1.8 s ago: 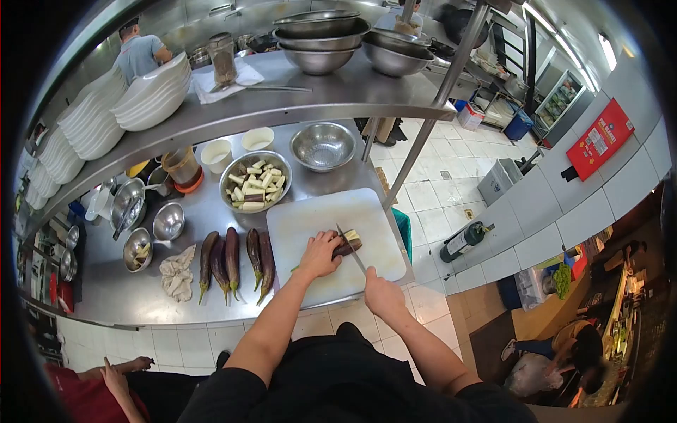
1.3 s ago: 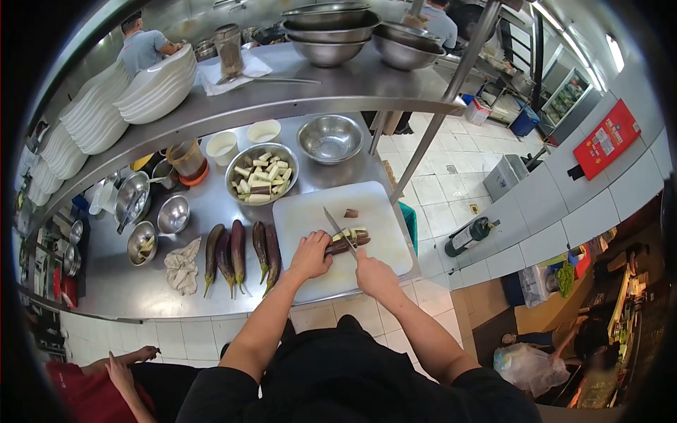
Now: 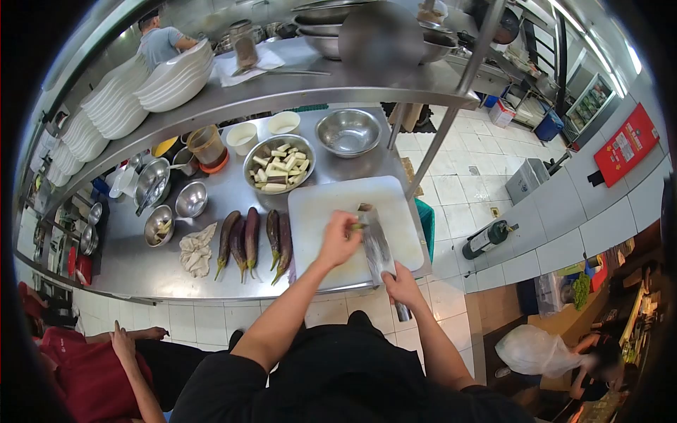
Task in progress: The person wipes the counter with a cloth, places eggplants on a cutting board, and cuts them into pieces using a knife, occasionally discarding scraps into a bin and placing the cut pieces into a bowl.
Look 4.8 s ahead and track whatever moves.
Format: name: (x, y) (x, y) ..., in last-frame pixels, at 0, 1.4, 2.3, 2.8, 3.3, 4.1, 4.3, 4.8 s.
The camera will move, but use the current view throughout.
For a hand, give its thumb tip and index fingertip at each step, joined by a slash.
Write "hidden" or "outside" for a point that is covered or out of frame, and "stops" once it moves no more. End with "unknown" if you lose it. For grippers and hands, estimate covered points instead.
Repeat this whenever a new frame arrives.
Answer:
steel cleaver: (378, 250) (304, 184) (304, 239) (315, 239) (429, 244) (400, 226) (414, 235) (400, 241)
eggplant split into strips: (354, 228) (278, 164) hidden hidden hidden hidden hidden hidden
long purple eggplant: (252, 239) (252, 239) (252, 239) (252, 230) (326, 237) (363, 246) stops
left hand: (360, 232)/(358, 224) (303, 151)/(295, 146) (324, 192)/(322, 182) (254, 213)/(250, 207) (346, 231)/(349, 224) (393, 243)/(395, 237) (394, 240)/(394, 237) (384, 234)/(385, 234)
right hand: (382, 273)/(385, 273) (311, 195)/(315, 201) (302, 239)/(305, 245) (320, 262)/(323, 263) (421, 264)/(423, 264) (410, 260)/(412, 258) (418, 252)/(417, 255) (400, 258)/(400, 267)

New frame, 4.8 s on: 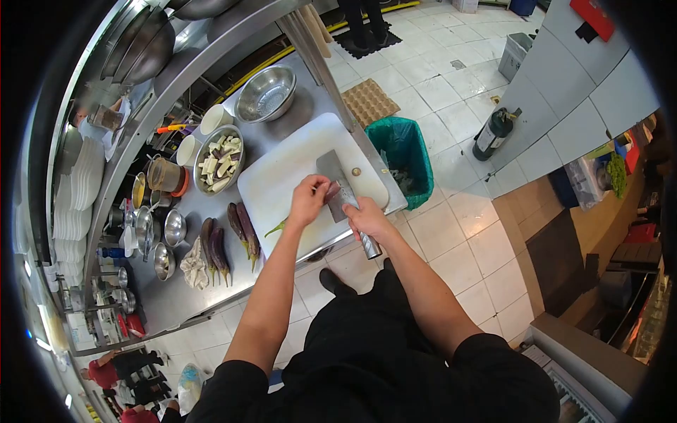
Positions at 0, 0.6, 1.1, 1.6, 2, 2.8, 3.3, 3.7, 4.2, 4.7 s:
steel cleaver: (337, 187) (289, 238) (329, 199) (380, 183) (361, 178) (320, 196) (279, 224) (337, 176) (308, 197) (284, 201)
long purple eggplant: (310, 207) (307, 197) (305, 190) (309, 193) (314, 198) (307, 199) (296, 203) (296, 196) stops
right hand: (345, 206)/(350, 216) (291, 248)/(298, 256) (334, 227)/(342, 235) (390, 210)/(397, 216) (371, 197)/(375, 204) (324, 216)/(330, 223) (285, 242)/(292, 247) (349, 210)/(358, 205) (336, 227)/(339, 222) (312, 229)/(316, 224)

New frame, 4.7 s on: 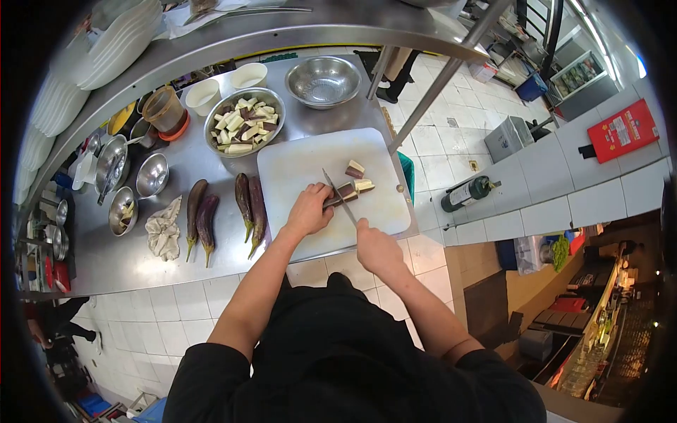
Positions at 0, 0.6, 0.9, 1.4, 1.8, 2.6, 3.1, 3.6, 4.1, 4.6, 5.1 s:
steel cleaver: (341, 198) (323, 215) (307, 198) (403, 228) (392, 218) (278, 139) (332, 227) (295, 160) (354, 209) (395, 199) (385, 190)
long purple eggplant: (341, 195) (335, 193) (336, 193) (351, 189) (362, 180) (255, 118) hidden hidden hidden hidden hidden
curved dark purple eggplant: (206, 222) (206, 222) (206, 222) (206, 222) (206, 222) (206, 222) (206, 222) (206, 222) (212, 198) (349, 195) (350, 194)
left hand: (329, 210)/(330, 195) (310, 221)/(309, 209) (310, 219)/(307, 210) (428, 166)/(426, 162) (388, 184)/(372, 165) (281, 105)/(268, 99) (325, 195)/(314, 179) (258, 117)/(252, 109) (221, 193)/(214, 173) (365, 203)/(373, 192) (369, 197)/(370, 189)
right hand: (365, 234)/(367, 230) (357, 253)/(356, 247) (336, 233)/(339, 228) (405, 248)/(400, 249) (390, 241)/(389, 246) (285, 156)/(286, 162) (333, 246)/(333, 254) (302, 186)/(306, 193) (367, 235)/(372, 238) (400, 232)/(405, 230) (387, 216)/(388, 217)

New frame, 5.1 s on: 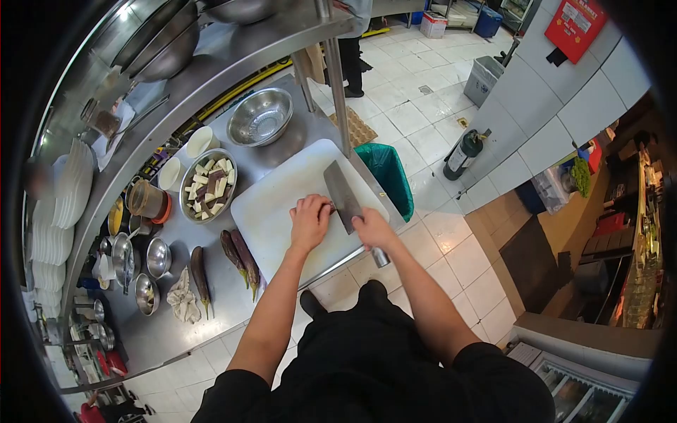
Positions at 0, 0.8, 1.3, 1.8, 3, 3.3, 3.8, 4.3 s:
steel cleaver: (344, 198) (336, 212) (327, 249) (385, 213) (333, 199) (328, 206) (312, 205) (293, 222)
curved dark purple eggplant: (314, 215) (308, 221) (310, 218) (313, 221) (309, 202) (308, 202) (302, 206) (298, 205)
left hand: (329, 211)/(328, 203) (300, 208)/(289, 201) (297, 207)/(280, 194) (323, 231)/(321, 213) (319, 200)/(319, 192) (315, 197)/(314, 189) (289, 209)/(290, 204) (283, 216)/(282, 212)
right hand: (355, 222)/(358, 222) (342, 230)/(346, 237) (336, 257)/(339, 260) (396, 248)/(394, 247) (342, 219)/(347, 227) (332, 227)/(336, 235) (314, 224)/(318, 232) (297, 239)/(301, 246)

